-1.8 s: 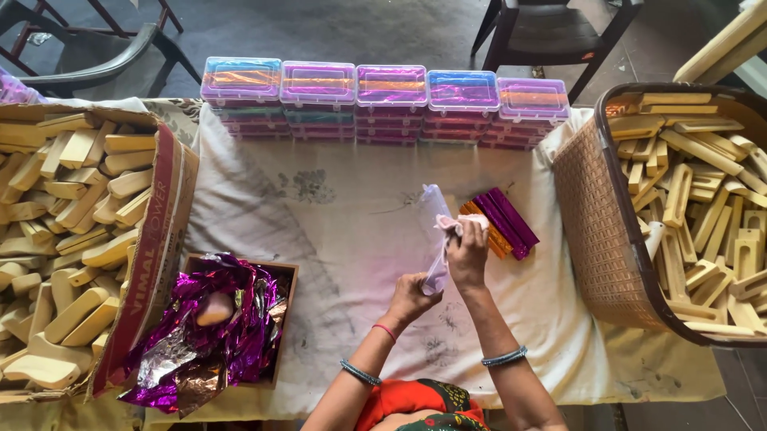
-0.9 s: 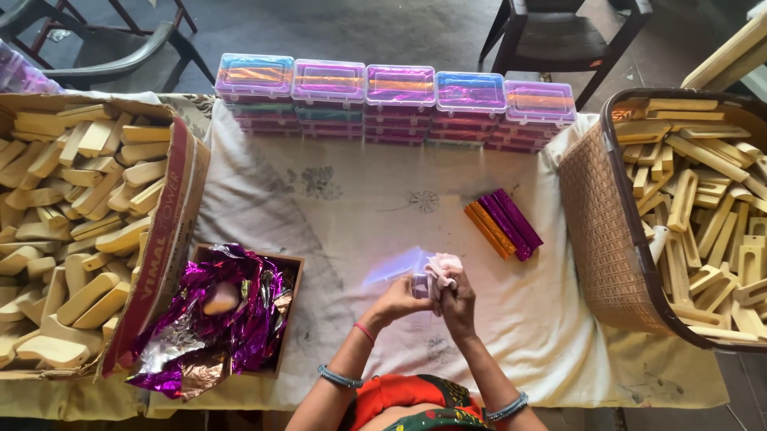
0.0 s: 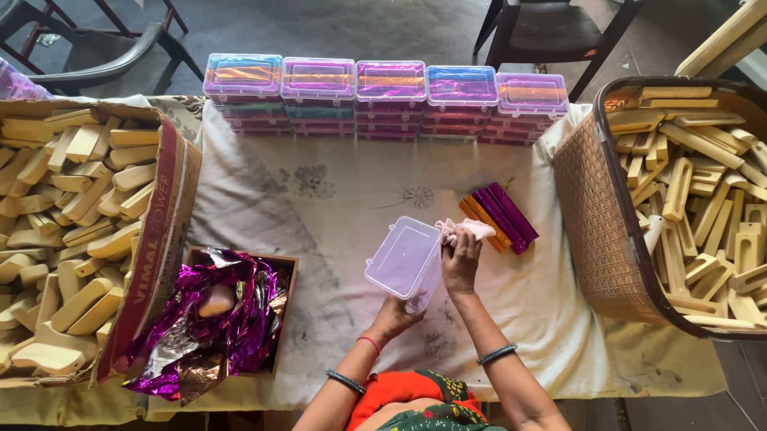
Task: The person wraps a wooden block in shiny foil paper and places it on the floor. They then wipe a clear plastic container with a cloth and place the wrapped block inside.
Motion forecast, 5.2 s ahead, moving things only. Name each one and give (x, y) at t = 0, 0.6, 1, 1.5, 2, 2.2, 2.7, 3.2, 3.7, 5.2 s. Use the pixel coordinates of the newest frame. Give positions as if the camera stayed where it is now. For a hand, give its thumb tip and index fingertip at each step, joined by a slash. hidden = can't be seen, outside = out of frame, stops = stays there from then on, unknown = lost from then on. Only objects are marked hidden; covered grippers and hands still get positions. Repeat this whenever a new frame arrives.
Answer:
clear plastic hinged container: (406, 261) (404, 261) (410, 258) (412, 268) (429, 276) (433, 271) (417, 256) (416, 267) (420, 258) (425, 259)
pale pink cloth: (463, 231) (459, 239) (427, 291) (462, 249) (475, 267) (457, 276) (446, 283) (424, 239) (407, 262) (407, 265)
left hand: (422, 313)/(424, 290) (422, 311)/(423, 291) (424, 312)/(426, 296) (393, 314)/(390, 297) (391, 269)/(365, 254) (430, 280)/(412, 265) (425, 276)/(410, 255) (425, 290)/(414, 273) (416, 284)/(414, 274) (413, 287)/(402, 274)
right hand: (444, 242)/(455, 232) (435, 249)/(446, 244) (417, 310)/(420, 295) (442, 261)/(449, 254) (477, 264)/(474, 258) (454, 268)/(449, 264) (453, 293)/(446, 285) (414, 252)/(421, 232) (405, 279)/(408, 258) (405, 278)/(408, 271)

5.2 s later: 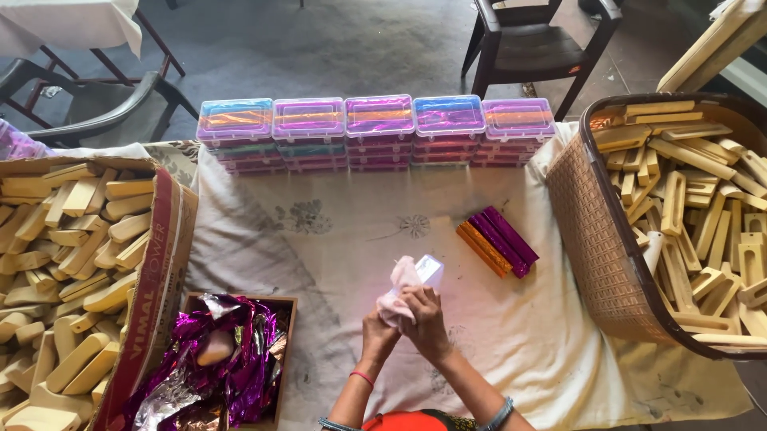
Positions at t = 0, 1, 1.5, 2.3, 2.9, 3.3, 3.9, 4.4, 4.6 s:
clear plastic hinged container: (419, 281) (402, 301) (414, 292) (418, 293) (406, 300) (416, 298) (435, 286) (431, 290) (425, 295)
pale pink cloth: (400, 291) (420, 252) (389, 287) (386, 286) (433, 277) (448, 260) (415, 293) (425, 289) (452, 270)
left hand: (410, 311)/(398, 299) (369, 301)/(380, 297) (369, 302)/(379, 294) (368, 300)/(380, 291) (380, 300)/(382, 293) (386, 303)/(382, 290) (411, 315)/(404, 295) stops
right hand: (399, 304)/(402, 297) (404, 270)/(402, 259) (379, 312)/(377, 291) (383, 308)/(374, 290) (429, 298)/(425, 281) (447, 258)/(447, 257) (411, 318)/(407, 310) (422, 313)/(417, 307) (451, 287)/(449, 286)

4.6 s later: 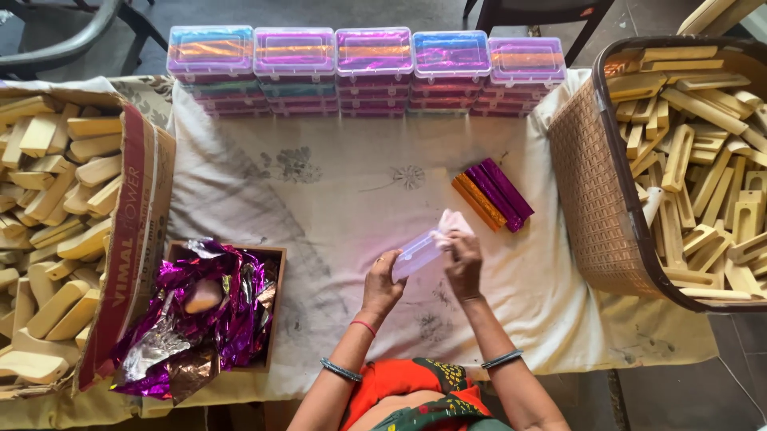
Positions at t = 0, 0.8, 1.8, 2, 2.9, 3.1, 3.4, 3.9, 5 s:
clear plastic hinged container: (422, 253) (430, 251) (428, 244) (427, 251) (420, 253) (414, 248) (407, 251) (403, 259) (411, 248)
pale pink cloth: (452, 229) (463, 244) (425, 232) (450, 220) (458, 238) (419, 243) (427, 246) (420, 241) (479, 236)
left hand: (405, 273)/(400, 250) (430, 270)/(424, 249) (426, 261)/(416, 248) (429, 266)/(415, 246) (422, 272)/(409, 244) (416, 265)/(396, 244) (401, 271)/(385, 250) (405, 277)/(384, 261) (384, 276)/(405, 259)
right hand: (450, 245)/(447, 244) (460, 242)/(460, 245) (422, 259)/(413, 239) (434, 241)/(430, 228) (458, 225)/(452, 215) (411, 254)/(411, 235) (423, 261)/(423, 247) (409, 258)/(408, 244) (487, 217)/(484, 207)

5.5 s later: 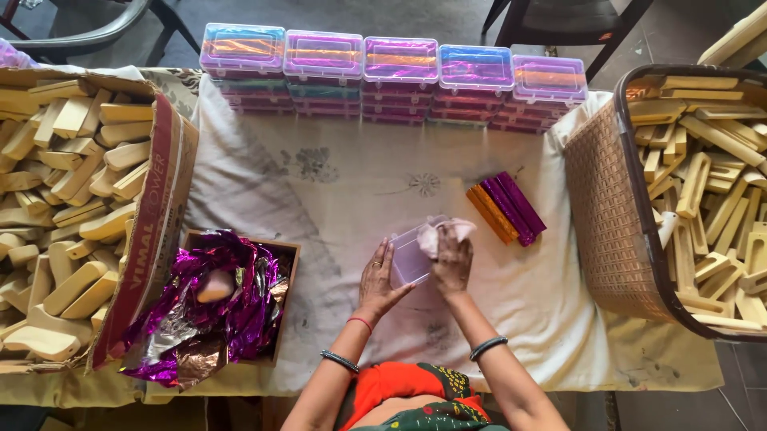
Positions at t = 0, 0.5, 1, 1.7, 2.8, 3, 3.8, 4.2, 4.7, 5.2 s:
pale pink cloth: (443, 235) (434, 226) (407, 247) (454, 221) (434, 231) (401, 252) (418, 264) (441, 222) (457, 216) (471, 232)
left hand: (414, 285)/(390, 241) (415, 287)/(382, 235) (413, 287)/(381, 236) (416, 291)/(384, 235) (416, 290)/(384, 235) (403, 278)/(381, 233) (415, 288)/(382, 235) (417, 290)/(385, 234) (416, 289)/(384, 234) (410, 263)/(390, 246)
right hand: (435, 248)/(446, 227) (436, 240)/(431, 218) (406, 259)/(396, 243) (452, 235)/(448, 215) (433, 241)/(431, 234) (397, 272)/(394, 260) (422, 284)/(412, 273) (437, 230)/(434, 221) (451, 226)/(447, 211) (464, 237)/(472, 230)

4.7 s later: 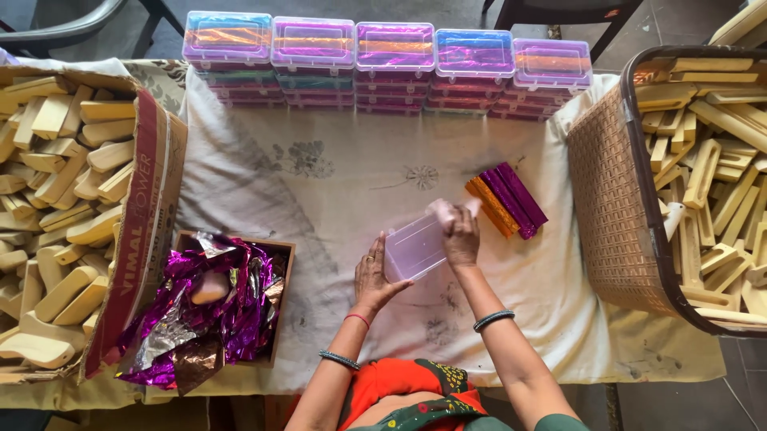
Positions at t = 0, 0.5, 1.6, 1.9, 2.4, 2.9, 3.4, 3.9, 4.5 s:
clear plastic hinged container: (421, 247) (425, 249) (446, 266) (444, 269) (441, 277) (428, 280) (419, 282) (401, 274) (419, 264)
pale pink cloth: (453, 212) (468, 228) (427, 247) (494, 240) (493, 253) (449, 248) (429, 248) (449, 263) (476, 246)
left hand: (413, 287)/(379, 231) (406, 259)/(386, 242) (416, 286)/(411, 263) (416, 289)/(410, 265) (418, 305)/(405, 257) (426, 296)/(419, 271) (424, 295)/(418, 273) (388, 255)/(379, 244) (373, 250)/(370, 240)
right hand: (447, 223)/(443, 207) (460, 233)/(469, 226) (427, 259)/(421, 254) (489, 240)/(484, 237) (486, 255)/(483, 247) (446, 250)/(444, 240) (425, 257)/(421, 245) (446, 272)/(439, 264) (466, 254)/(468, 238)

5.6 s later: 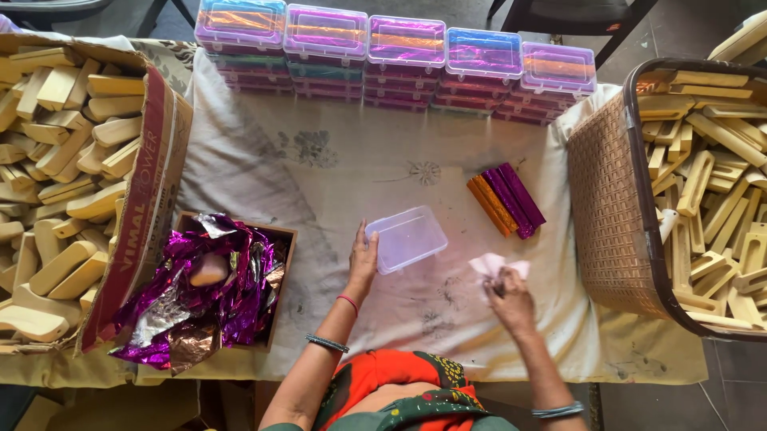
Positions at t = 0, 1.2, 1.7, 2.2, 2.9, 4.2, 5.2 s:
pale pink cloth: (499, 269) (530, 278) (530, 278) (529, 279) (489, 251) hidden (427, 209)
left hand: (373, 233)/(362, 221) (384, 270)/(362, 229) (373, 245)/(366, 231) (381, 231)/(394, 245) (379, 234)/(395, 236) (410, 244)/(406, 238) (387, 240)/(397, 235)
right hand: (482, 285)/(498, 273) (435, 269)/(421, 217) (450, 211)/(442, 220) (498, 257)/(508, 245) (487, 260)/(495, 250) (406, 266)/(402, 258) (419, 229)/(420, 215)

